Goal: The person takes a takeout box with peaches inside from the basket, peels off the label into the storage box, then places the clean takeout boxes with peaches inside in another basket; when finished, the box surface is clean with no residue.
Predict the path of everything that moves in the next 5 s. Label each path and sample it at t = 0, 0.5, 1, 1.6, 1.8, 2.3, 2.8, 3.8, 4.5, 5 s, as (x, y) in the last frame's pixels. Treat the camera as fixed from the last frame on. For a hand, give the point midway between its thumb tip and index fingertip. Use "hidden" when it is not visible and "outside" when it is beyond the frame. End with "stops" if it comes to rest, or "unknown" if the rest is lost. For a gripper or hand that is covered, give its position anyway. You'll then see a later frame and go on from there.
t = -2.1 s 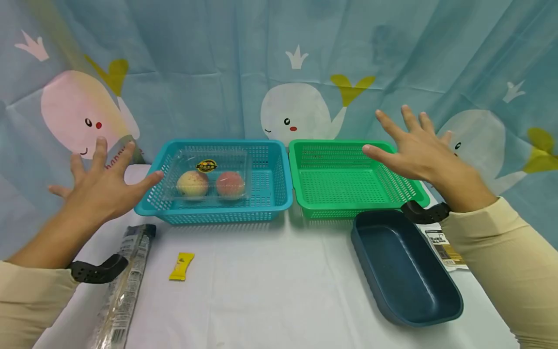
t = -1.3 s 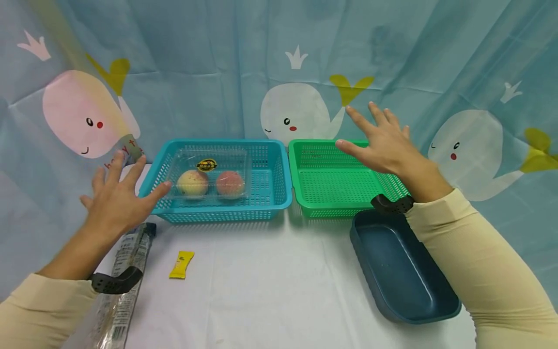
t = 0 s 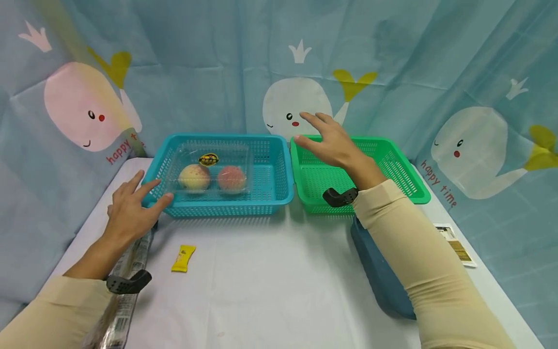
clear plastic takeout box with two peaches: (210, 171) (210, 171) (210, 171) (210, 171) (210, 171) (210, 171) (208, 170) (222, 156) (240, 165) (250, 194)
black and gold label sticker: (208, 159) (208, 159) (208, 159) (208, 159) (208, 159) (208, 159) (207, 158) (219, 142) (238, 148) (248, 178)
right hand: (293, 124) (270, 129) (252, 140) (237, 152) (235, 157) (232, 160) (231, 159) (253, 140) (281, 149) (299, 181)

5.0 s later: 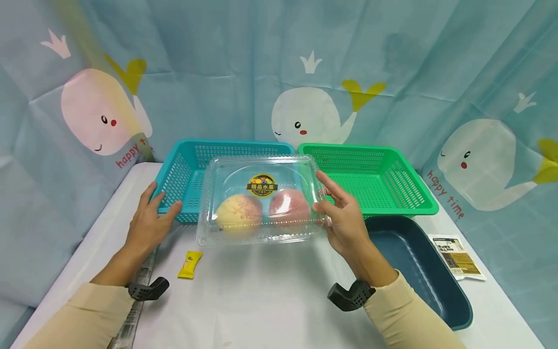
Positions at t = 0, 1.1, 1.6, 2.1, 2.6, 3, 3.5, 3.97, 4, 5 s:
clear plastic takeout box with two peaches: (262, 201) (293, 250) (287, 266) stops
black and gold label sticker: (262, 185) (294, 236) (288, 252) stops
left hand: (161, 197) (160, 197) (161, 197) (158, 191) (160, 194) (187, 216) (219, 232) (237, 244) (239, 244) (248, 254)
right hand: (311, 188) (341, 245) (333, 259) (331, 261) (331, 259) (331, 260) (332, 259) (332, 259) (332, 259) (343, 247)

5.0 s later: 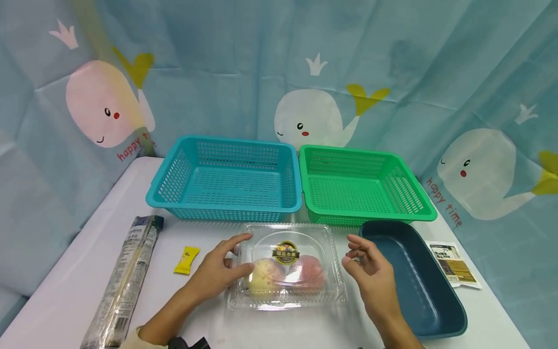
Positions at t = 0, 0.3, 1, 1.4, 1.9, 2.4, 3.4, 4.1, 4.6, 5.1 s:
black and gold label sticker: (286, 253) (286, 253) (286, 253) (286, 253) (285, 254) (285, 253) (323, 242) (379, 246) (391, 259) (388, 265)
right hand: (341, 249) (336, 229) (291, 228) (282, 240) (281, 244) (281, 247) (316, 235) (374, 238) (386, 252) (384, 257)

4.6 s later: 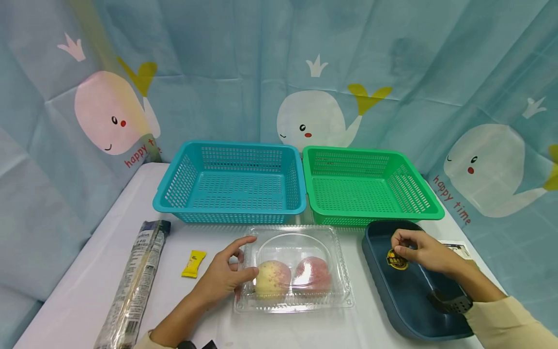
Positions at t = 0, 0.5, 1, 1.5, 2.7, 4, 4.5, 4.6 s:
black and gold label sticker: (398, 259) (395, 265) (389, 265) stops
right hand: (392, 252) (390, 258) (386, 264) (384, 265) (396, 243) (427, 199) (423, 205) (423, 207)

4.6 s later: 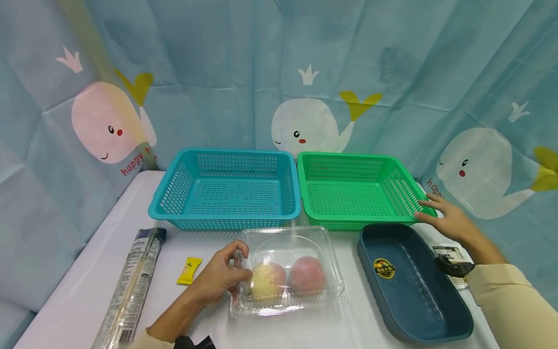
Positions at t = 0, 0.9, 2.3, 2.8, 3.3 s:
clear plastic takeout box with two peaches: (287, 271) (308, 273) (359, 183) (362, 190) (369, 193)
left hand: (243, 270) (250, 262) (326, 173) (336, 180) (335, 174)

